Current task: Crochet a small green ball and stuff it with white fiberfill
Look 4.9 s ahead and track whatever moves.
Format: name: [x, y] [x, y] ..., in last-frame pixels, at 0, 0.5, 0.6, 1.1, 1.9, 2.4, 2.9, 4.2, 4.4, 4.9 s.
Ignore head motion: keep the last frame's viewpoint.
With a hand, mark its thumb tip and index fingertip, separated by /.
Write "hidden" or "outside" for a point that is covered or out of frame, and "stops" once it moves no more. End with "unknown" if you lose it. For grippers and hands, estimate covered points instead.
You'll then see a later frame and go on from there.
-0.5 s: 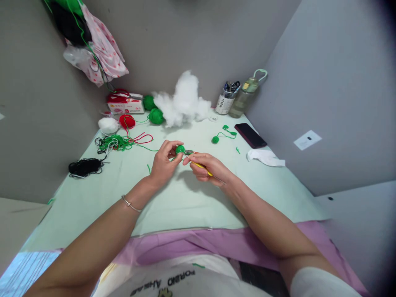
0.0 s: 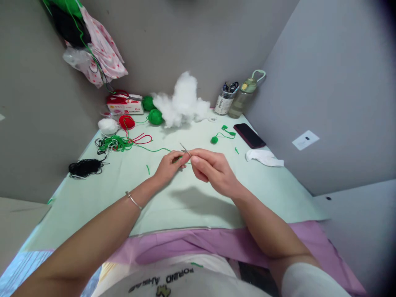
small green crocheted ball: [176, 158] [183, 152] [184, 154] [185, 152] [180, 152] [180, 153] [181, 153] [183, 147] [185, 148] [185, 152]
yellow-handled crochet hook: [191, 157] [198, 153] [194, 153] [196, 152] [195, 165] [198, 168] [197, 167] [192, 186] stops
left hand: [189, 156]/[188, 157] [187, 155]/[185, 150] [188, 156]/[186, 151] [189, 155]/[188, 149] [185, 153]/[183, 152] [182, 157]/[183, 151] [184, 154]/[186, 152] [184, 150]/[182, 143] [187, 152]/[184, 145] [190, 154]/[186, 149]
right hand: [191, 158]/[185, 167] [188, 151]/[191, 153] [185, 153]/[190, 153] [186, 152]/[192, 151] [191, 161]/[183, 166] [190, 162]/[185, 167] [188, 158]/[186, 164] [188, 153]/[187, 152] [184, 154]/[186, 161] [189, 156]/[189, 164]

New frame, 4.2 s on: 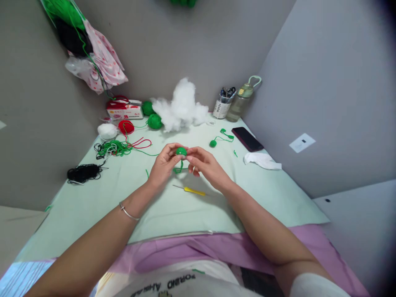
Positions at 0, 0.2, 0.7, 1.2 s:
left hand: [183, 155]/[181, 148] [185, 156]/[183, 150] [189, 159]/[185, 154] [187, 161]/[180, 158]
right hand: [186, 157]/[185, 156] [183, 159]/[184, 165] [188, 161]/[187, 168] [185, 166]/[182, 172]

